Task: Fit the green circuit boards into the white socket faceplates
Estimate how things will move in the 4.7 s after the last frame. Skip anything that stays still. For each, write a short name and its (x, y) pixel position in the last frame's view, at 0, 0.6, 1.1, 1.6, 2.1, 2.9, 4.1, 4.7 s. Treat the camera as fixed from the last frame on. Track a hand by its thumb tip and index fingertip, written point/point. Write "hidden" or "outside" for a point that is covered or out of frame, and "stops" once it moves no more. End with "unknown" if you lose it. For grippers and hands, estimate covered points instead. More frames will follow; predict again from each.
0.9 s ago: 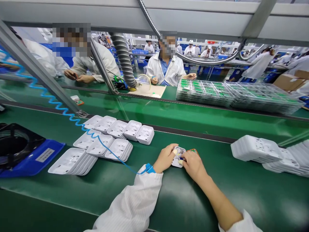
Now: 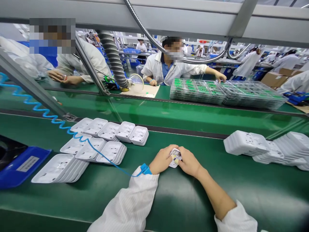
white socket faceplate with wiring: (175, 158) (172, 157) (180, 124) (181, 110) stops
green circuit board in orange housing: (184, 165) (183, 177) (183, 139) (171, 113) stops
white socket faceplate: (139, 133) (139, 133) (139, 133) (138, 132) (158, 141) (157, 143) stops
left hand: (170, 158)/(180, 148) (170, 155)/(176, 150) (163, 145)/(163, 138) (144, 139)/(143, 135) (161, 147)/(162, 146) (178, 156)/(183, 150) (176, 156)/(182, 153) (176, 157)/(182, 153)
right hand: (179, 159)/(177, 154) (177, 158)/(176, 154) (185, 129)/(188, 123) (180, 147)/(179, 141) (181, 147)/(178, 143) (179, 148)/(176, 144) stops

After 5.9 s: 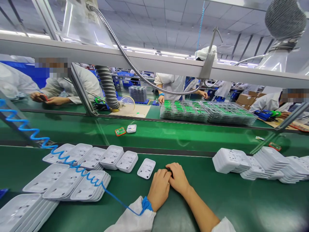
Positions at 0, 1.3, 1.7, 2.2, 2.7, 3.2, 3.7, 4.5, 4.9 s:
left hand: (166, 183)/(172, 178) (169, 187)/(172, 185) stops

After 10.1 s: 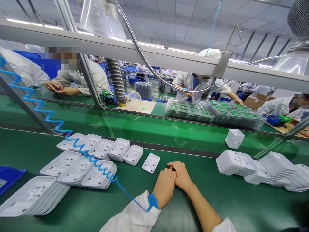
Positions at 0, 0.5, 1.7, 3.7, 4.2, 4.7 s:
stack of white socket faceplates: (235, 136) (235, 136) (208, 130) (31, 145) (58, 141) (58, 141)
stack of white socket faceplates: (233, 143) (233, 143) (233, 143) (233, 143) (233, 143) (170, 134)
left hand: (173, 181)/(175, 179) (173, 181)/(175, 179) (174, 181)/(177, 168) (32, 135)/(34, 137) (67, 139)/(65, 142) (57, 132)/(47, 127)
right hand: (173, 172)/(168, 165) (173, 171)/(169, 165) (206, 132)/(215, 125) (162, 182)/(163, 168) unknown

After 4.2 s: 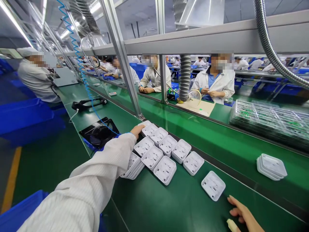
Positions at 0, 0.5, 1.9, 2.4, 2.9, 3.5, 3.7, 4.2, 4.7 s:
stack of white socket faceplates: (271, 167) (259, 161) (133, 124) (136, 138) (139, 141) (140, 143) stops
left hand: (148, 126)/(146, 127) (147, 120)/(142, 115) (130, 127)/(131, 124) (134, 141)/(133, 139) (136, 137)/(133, 136) outside (257, 230)/(261, 231) (255, 227)/(259, 228) (255, 229)/(259, 229)

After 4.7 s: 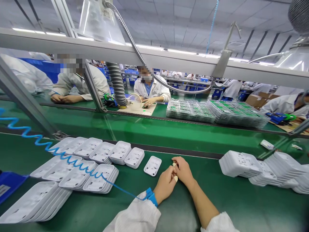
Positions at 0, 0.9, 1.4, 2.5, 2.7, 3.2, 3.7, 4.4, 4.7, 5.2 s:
left hand: (175, 178)/(177, 176) (174, 178)/(176, 176) (174, 178)/(176, 176) (174, 179)/(177, 177) (174, 179)/(177, 176) (174, 179)/(176, 177) (174, 179)/(176, 177) (174, 178)/(177, 176) (175, 178)/(177, 176) (178, 178)/(178, 162)
right hand: (177, 165)/(172, 160) (177, 165)/(172, 160) (177, 166)/(172, 160) (178, 166)/(172, 160) (178, 166)/(172, 161) (177, 166)/(172, 161) (178, 166)/(172, 160) (178, 167)/(172, 160) (178, 166)/(172, 160) (179, 160)/(180, 149)

